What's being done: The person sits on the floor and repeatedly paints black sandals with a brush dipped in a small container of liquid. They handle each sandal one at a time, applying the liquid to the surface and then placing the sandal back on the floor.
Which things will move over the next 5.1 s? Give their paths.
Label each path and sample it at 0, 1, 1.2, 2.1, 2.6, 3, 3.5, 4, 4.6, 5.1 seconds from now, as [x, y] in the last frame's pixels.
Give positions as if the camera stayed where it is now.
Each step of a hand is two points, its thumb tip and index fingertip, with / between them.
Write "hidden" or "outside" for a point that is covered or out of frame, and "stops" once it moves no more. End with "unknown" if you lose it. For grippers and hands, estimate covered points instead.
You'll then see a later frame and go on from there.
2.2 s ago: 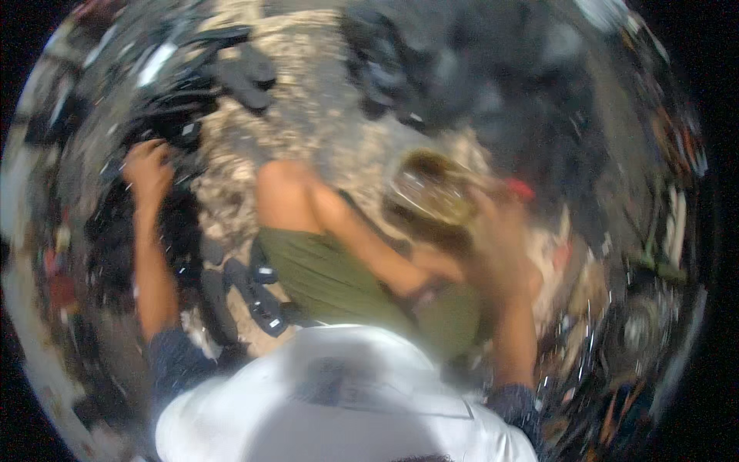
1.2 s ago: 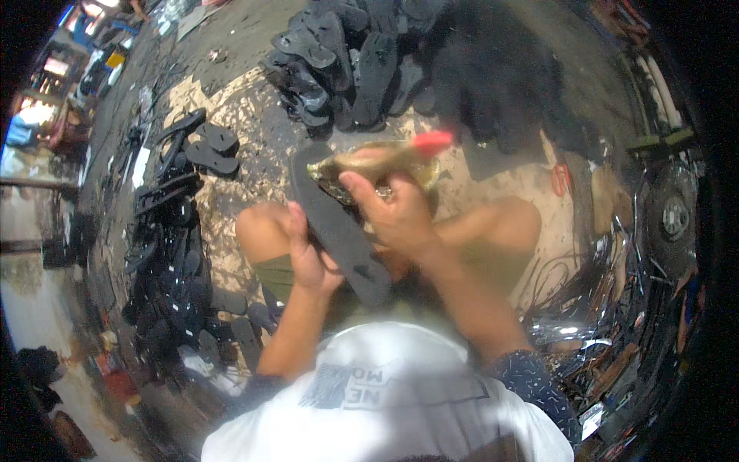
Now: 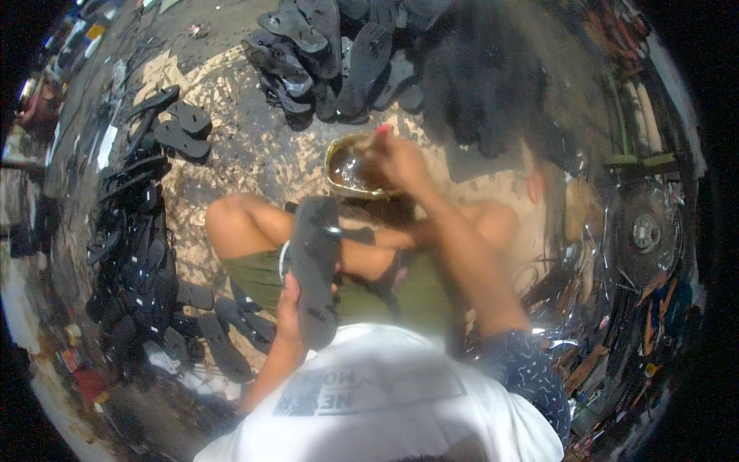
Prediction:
wooden brush with red tip: [374, 148] [350, 152] [364, 209] [503, 149] [451, 117] [366, 155] [507, 135] [355, 151] [369, 150] [493, 130]
black sandal: [315, 271] [335, 183] [323, 171] hidden hidden hidden hidden hidden hidden hidden
black sandal: hidden hidden hidden hidden [251, 291] [168, 284] [243, 225] [310, 242] [316, 270] [288, 181]
left hand: [277, 270]/[317, 255] [292, 159]/[335, 150] [287, 158]/[334, 162] [198, 152]/[209, 156] [241, 285]/[227, 279] [148, 287]/[149, 273] [264, 241]/[216, 210] [255, 226]/[302, 198] [262, 276]/[317, 247] [255, 181]/[302, 167]
right hand: [375, 158]/[380, 144] [348, 186]/[336, 165] [356, 242]/[343, 225] [492, 151]/[491, 153] [431, 127]/[432, 126] [379, 163]/[373, 147] [487, 144]/[489, 136] [321, 185]/[324, 168] [362, 157]/[369, 147] [447, 150]/[450, 143]

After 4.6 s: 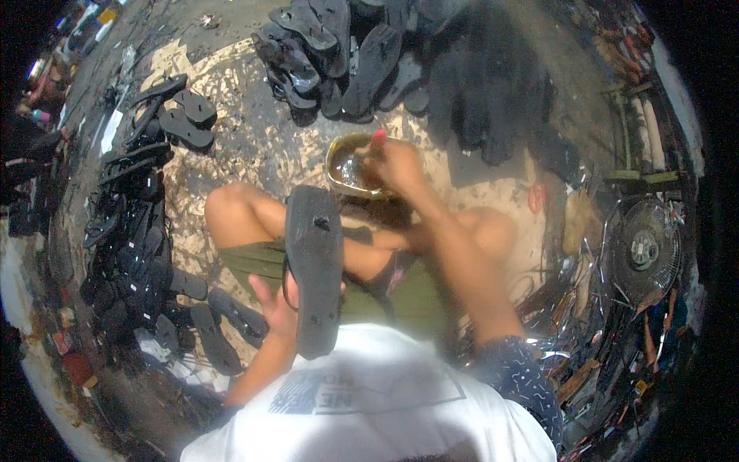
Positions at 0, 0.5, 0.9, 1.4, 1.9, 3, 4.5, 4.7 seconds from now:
wooden brush with red tip: [374, 150] [500, 138] [376, 211] [386, 210] [521, 176] [428, 123] [371, 157] [424, 126]
black sandal: [314, 269] [291, 176] [293, 147] [312, 133] hidden hidden hidden hidden
black sandal: [185, 129] [185, 129] [185, 129] [185, 129] [185, 129] [224, 215] [310, 272] [310, 254]
left hand: [258, 271]/[316, 245] [257, 175]/[305, 163] [264, 147]/[315, 132] [279, 114]/[319, 114] [280, 18]/[279, 20] [248, 246]/[192, 206] [275, 258]/[314, 241] [292, 263]/[305, 239]
right hand: [366, 157]/[374, 148] [453, 155]/[457, 148] [340, 218]/[342, 195] [361, 230]/[361, 213] [506, 178]/[500, 176] [413, 152]/[415, 142] [369, 162]/[377, 151] [410, 152]/[408, 144]

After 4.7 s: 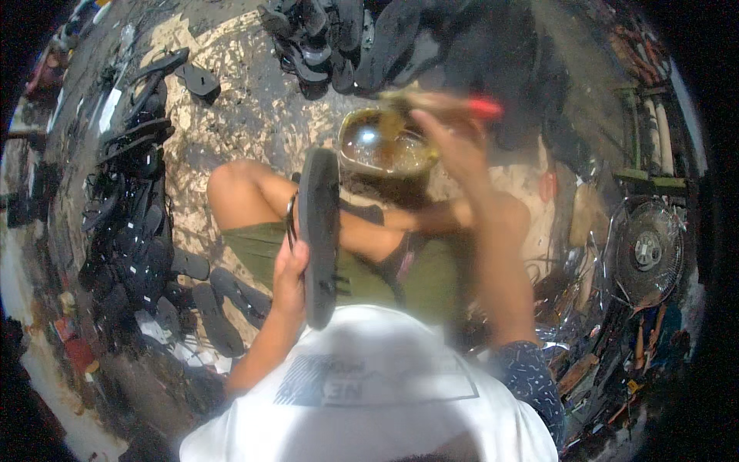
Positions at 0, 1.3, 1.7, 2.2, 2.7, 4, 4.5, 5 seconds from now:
wooden brush with red tip: [441, 106] [384, 147] [524, 148] [516, 129] [426, 121] [487, 120] [393, 119] [382, 143]
black sandal: [320, 237] [348, 134] outside outside outside outside hidden hidden
black sandal: hidden hidden hidden [140, 238] [151, 254] [274, 175] [328, 221] [317, 200]
left hand: [300, 246]/[313, 220] [316, 112]/[357, 110] outside/[301, 1] [146, 239]/[144, 239] [149, 270]/[140, 262] [291, 197]/[253, 155] [277, 177]/[313, 152] [264, 171]/[314, 139]
right hand: [426, 133]/[424, 125] [371, 173]/[364, 151] [490, 148]/[495, 134] [504, 127]/[505, 147] [417, 133]/[423, 130] [469, 121]/[466, 112] [347, 155]/[357, 126] [347, 164]/[356, 136]

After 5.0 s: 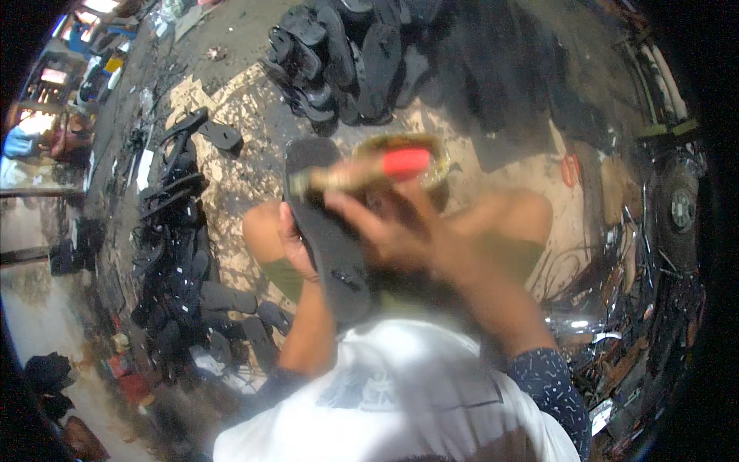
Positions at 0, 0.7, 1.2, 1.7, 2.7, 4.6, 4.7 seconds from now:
wooden brush with red tip: [360, 172] [401, 128] [460, 120] [398, 153] [531, 158] [372, 158] [378, 150]
black sandal: [327, 229] [341, 238] [323, 259] [330, 170] [312, 10] hidden hidden
black sandal: [221, 135] [221, 135] [221, 135] [221, 135] [221, 135] [341, 245] [344, 244]
left hand: [282, 210]/[318, 178] [297, 217]/[341, 187] [291, 266]/[333, 245] [291, 168]/[323, 145] [285, 45]/[292, 48] [296, 234]/[325, 226] [298, 237]/[326, 229]
right hand: [336, 196]/[336, 172] [385, 161]/[387, 147] [454, 143]/[448, 134] [370, 191]/[372, 168] [487, 165]/[494, 157] [352, 203]/[352, 180] [353, 204]/[352, 182]

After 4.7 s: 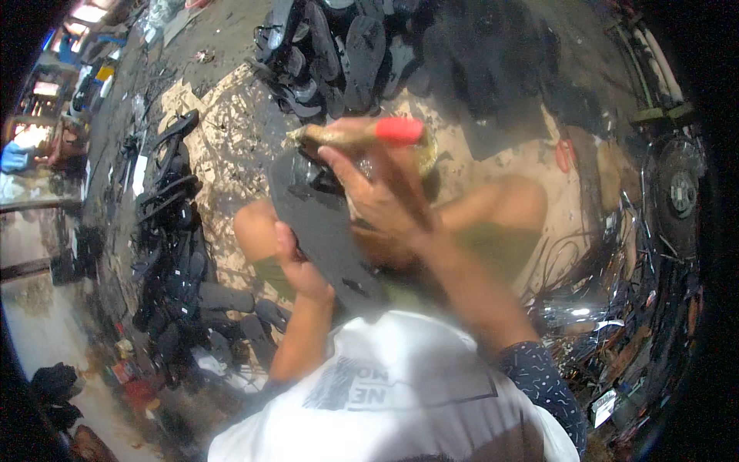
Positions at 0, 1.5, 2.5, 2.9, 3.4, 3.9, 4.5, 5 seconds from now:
wooden brush with red tip: [356, 134] [347, 210] [503, 105] [500, 103] [390, 122] [411, 133] [383, 120] [451, 122]
black sandal: [327, 231] [318, 167] hidden hidden hidden hidden hidden hidden
black sandal: hidden hidden hidden [231, 286] [254, 233] [318, 218] [342, 239] [316, 216]
left hand: [280, 226]/[308, 217] [289, 170]/[329, 158] [201, 288]/[203, 290] [220, 281]/[219, 303] [282, 242]/[227, 222] [274, 201]/[313, 180] [296, 225]/[337, 191] [289, 230]/[330, 213]
right hand: [334, 190]/[331, 168] [331, 230]/[324, 212] [490, 111]/[503, 132] [479, 104]/[482, 116] [387, 131]/[390, 124] [378, 143]/[377, 137] [376, 150]/[380, 131] [446, 133]/[449, 121]

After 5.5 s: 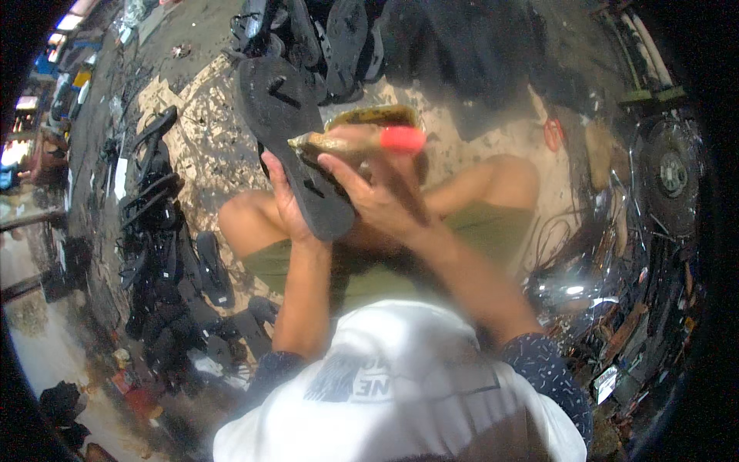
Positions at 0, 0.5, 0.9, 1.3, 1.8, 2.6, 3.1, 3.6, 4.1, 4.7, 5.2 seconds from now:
wooden brush with red tip: [358, 142] [331, 176] [366, 169] [530, 110] [396, 118] [417, 92] [329, 179] [380, 102] [387, 153] [353, 219] [512, 112]
black sandal: [294, 148] [310, 144] [325, 94] hidden hidden hidden hidden hidden hidden hidden hidden
black sandal: [212, 269] [212, 269] [212, 269] [212, 269] [189, 259] [251, 234] [298, 228] [326, 266] [310, 153] [317, 141] hidden
left hand: [264, 162]/[303, 136] [286, 149]/[332, 133] [294, 90]/[337, 79] [201, 184]/[193, 177] [196, 282]/[186, 275] [223, 232]/[243, 199] [238, 221]/[268, 185] [292, 269]/[328, 250] [270, 159]/[310, 136] [291, 136]/[331, 128] [263, 84]/[279, 85]
right hand: [332, 167]/[333, 148] [334, 181]/[317, 169] [345, 191]/[336, 167] [509, 114]/[509, 127] [385, 134]/[397, 121] [377, 102]/[376, 103] [305, 211]/[294, 190] [377, 122]/[375, 110] [350, 163]/[355, 149] [348, 240]/[334, 220] [472, 123]/[478, 110]

